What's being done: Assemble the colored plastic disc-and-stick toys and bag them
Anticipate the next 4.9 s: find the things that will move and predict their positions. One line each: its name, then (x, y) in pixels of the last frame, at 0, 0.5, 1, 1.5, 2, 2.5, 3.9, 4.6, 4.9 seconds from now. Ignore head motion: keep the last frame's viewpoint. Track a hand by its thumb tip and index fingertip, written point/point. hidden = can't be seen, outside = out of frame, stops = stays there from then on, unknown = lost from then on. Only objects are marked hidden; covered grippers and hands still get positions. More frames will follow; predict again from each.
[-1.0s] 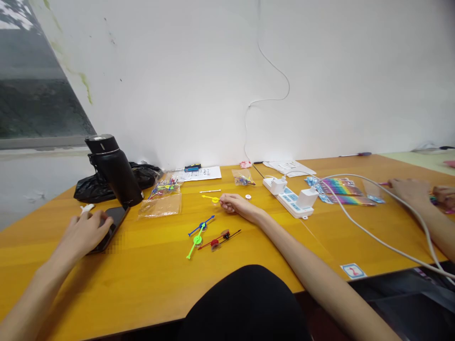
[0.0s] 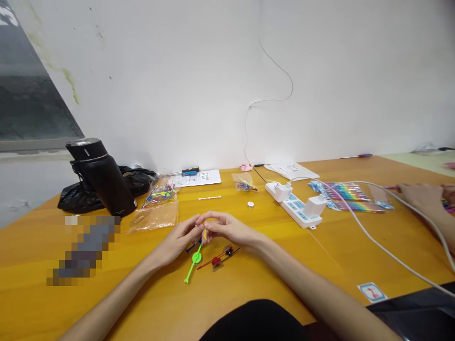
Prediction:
yellow plastic stick: (205, 232) (203, 218) (206, 226) (201, 213) (198, 215) (203, 209) (211, 200) (207, 203) (207, 203)
yellow plastic disc: (204, 233) (198, 215) (195, 227) (189, 225) (180, 222) (174, 221) (187, 227) (198, 220) (200, 222)
left hand: (206, 225)/(208, 231) (202, 224)/(203, 228) (205, 227)/(205, 236) (198, 222)/(201, 218) (197, 214)/(195, 218) (194, 212)/(190, 213) (199, 225)/(199, 219) (201, 219)/(202, 216) (201, 218)/(203, 218)
right hand: (206, 223)/(200, 222) (203, 223)/(199, 213) (203, 222)/(203, 222) (209, 215)/(206, 211) (211, 212)/(210, 215) (217, 204)/(219, 212) (222, 197)/(225, 204) (205, 221)/(200, 212) (203, 221)/(206, 216)

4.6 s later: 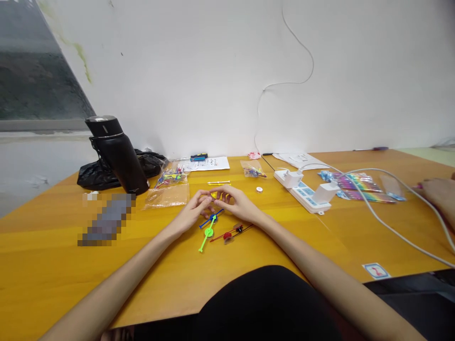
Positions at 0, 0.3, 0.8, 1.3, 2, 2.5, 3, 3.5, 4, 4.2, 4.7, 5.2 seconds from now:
yellow plastic disc: (214, 195) (216, 198) (233, 186) (233, 181) (246, 179) (268, 185) stops
blue plastic stick: (211, 219) (211, 219) (211, 219) (211, 219) (211, 219) (211, 219) (214, 214) (213, 203) (214, 196) (216, 194) (219, 192) (215, 194)
blue plastic disc: (213, 218) (213, 218) (213, 218) (213, 218) (213, 218) (213, 218) (213, 216) (214, 202) (214, 195) (216, 193) (219, 192) (214, 194)
left hand: (213, 199)/(213, 197) (213, 198)/(214, 200) (214, 201)/(215, 204) (214, 203)/(215, 204) (213, 207)/(215, 205) (215, 209)/(220, 210) (217, 210)/(224, 210) (211, 199)/(214, 191) (216, 203)/(221, 188) (218, 205)/(223, 186) (215, 204)/(218, 187) (214, 198)/(218, 194)
right hand: (216, 201)/(211, 193) (215, 200)/(217, 197) (229, 187)/(235, 191) (233, 186)/(232, 181) (246, 181)/(246, 178) (268, 186)/(267, 182) (253, 177)/(251, 177) (225, 194)/(222, 195) (214, 201)/(216, 194) (214, 199)/(217, 192) (217, 197)/(218, 190) (216, 198)/(214, 192)

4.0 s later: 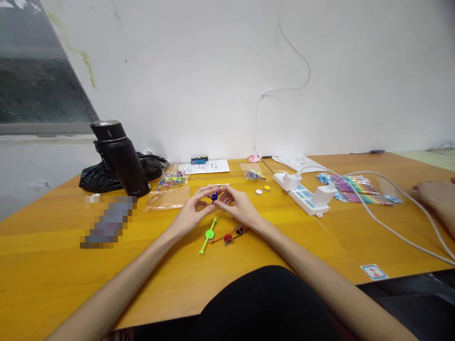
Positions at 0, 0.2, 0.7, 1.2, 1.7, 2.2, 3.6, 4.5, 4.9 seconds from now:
blue plastic stick: (215, 198) (217, 196) (220, 194) (216, 196) (214, 202) (211, 203) (211, 189) (219, 190) (219, 188)
blue plastic disc: (215, 197) (216, 196) (219, 194) (215, 196) (214, 203) (210, 207) (193, 193) (203, 204) (205, 203)
left hand: (216, 205)/(222, 190) (218, 207)/(223, 189) (216, 206)/(218, 189) (215, 200)/(218, 196) (217, 204)/(216, 208) (214, 207)/(214, 213) (204, 193)/(201, 193) (210, 208)/(207, 200) (212, 205)/(208, 202)
right hand: (215, 203)/(216, 196) (215, 201)/(217, 194) (218, 199)/(218, 192) (217, 200)/(214, 194) (217, 204)/(213, 202) (216, 206)/(215, 206) (227, 186)/(228, 193) (233, 187)/(232, 192) (231, 188)/(232, 194)

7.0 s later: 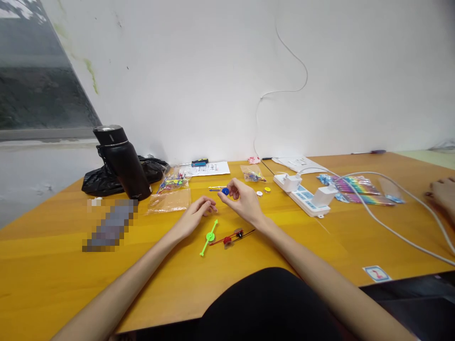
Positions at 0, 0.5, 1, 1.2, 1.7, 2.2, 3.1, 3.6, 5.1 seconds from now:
blue plastic disc: (226, 191) (230, 194) (251, 183) (251, 186) stops
green plastic stick: (209, 238) (209, 238) (207, 225) (205, 221) (208, 209) (210, 200) (215, 200) (211, 209) (209, 193)
green plastic disc: (210, 237) (210, 236) (207, 222) (206, 219) (209, 209) (210, 201) (213, 199) hidden hidden
left hand: (212, 202)/(216, 206) (219, 223)/(212, 224) (215, 206)/(212, 214) (214, 201)/(211, 210) (211, 200)/(211, 206) (213, 204)/(211, 200) (214, 203)/(212, 198) (214, 209)/(208, 208) (200, 191)/(196, 199)
right hand: (220, 193)/(229, 195) (223, 192)/(236, 198) (250, 185)/(250, 183) (252, 188)/(251, 187) (249, 187)/(249, 183) (213, 205)/(209, 200) (213, 201)/(212, 198) (209, 207)/(213, 212) (220, 191)/(223, 198)

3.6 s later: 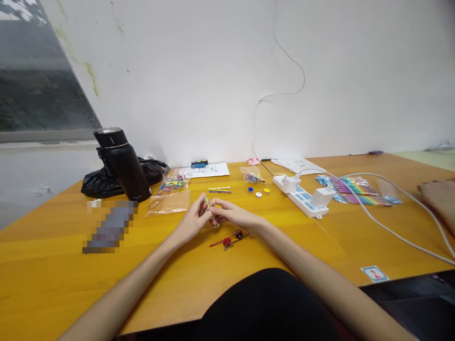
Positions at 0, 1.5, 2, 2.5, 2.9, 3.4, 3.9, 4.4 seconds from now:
green plastic stick: (210, 210) (208, 195) (210, 191) (218, 180) (217, 190) stops
green plastic disc: hidden hidden (194, 207) (202, 214) (204, 214) (204, 213) (203, 207) (210, 206)
left hand: (214, 210)/(208, 210) (200, 193)/(196, 200) (200, 192)/(200, 199) (210, 202)/(209, 206) (210, 207)/(210, 206) (208, 209)/(211, 206) (205, 206)/(207, 201) (213, 209)/(214, 197)
right hand: (209, 209)/(213, 213) (220, 193)/(222, 200) (223, 189)/(226, 196) (234, 180)/(234, 184) (229, 190)/(230, 195) (231, 193)/(232, 199) (228, 192)/(228, 197) (214, 210)/(209, 206)

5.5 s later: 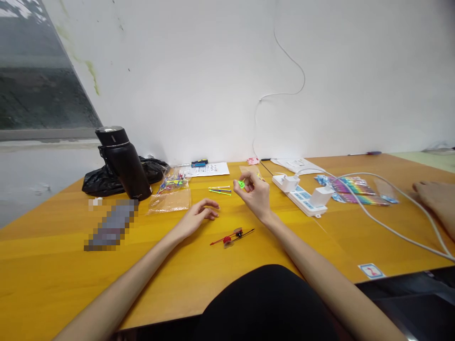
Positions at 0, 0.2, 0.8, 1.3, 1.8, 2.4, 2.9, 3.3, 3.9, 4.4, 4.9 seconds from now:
green plastic disc: (242, 185) (239, 186) (244, 180) (263, 172) (248, 196) hidden hidden hidden hidden (247, 195) (247, 195)
red disc-and-stick toy: (227, 240) (227, 240) (227, 240) (227, 240) (227, 240) (227, 240) (227, 237) (226, 235) (219, 210) (210, 205) (210, 195)
left hand: (213, 210)/(218, 208) (214, 211)/(218, 209) (214, 211)/(219, 209) (215, 211)/(219, 210) (220, 217)/(224, 214) (227, 239)/(229, 236) (228, 237)/(228, 237) (228, 233)/(228, 233) (221, 212)/(220, 211) (217, 208)/(215, 205) (210, 199)/(210, 192)
right hand: (236, 181)/(241, 182) (233, 183)/(239, 184) (241, 181)/(240, 180) (261, 174)/(261, 171) (246, 196)/(246, 195) (231, 199)/(229, 200) (229, 202)/(227, 203) (229, 202)/(226, 203) (229, 201)/(225, 202) (218, 201)/(215, 202) (217, 205)/(211, 195)

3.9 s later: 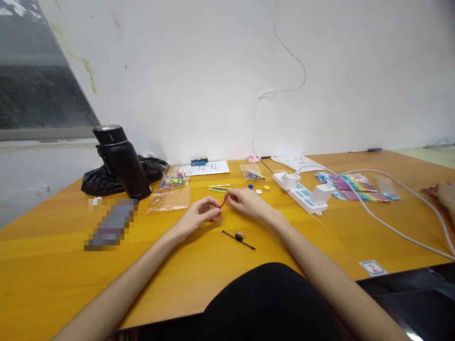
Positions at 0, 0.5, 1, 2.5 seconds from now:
red disc-and-stick toy: (219, 208) (210, 204) (210, 194) (210, 203)
left hand: (221, 211)/(220, 209) (217, 206)/(215, 204) (210, 197)/(210, 190) (212, 200)/(211, 202)
right hand: (229, 200)/(225, 200) (218, 199)/(215, 200) (217, 204)/(211, 193) (213, 202)/(207, 198)

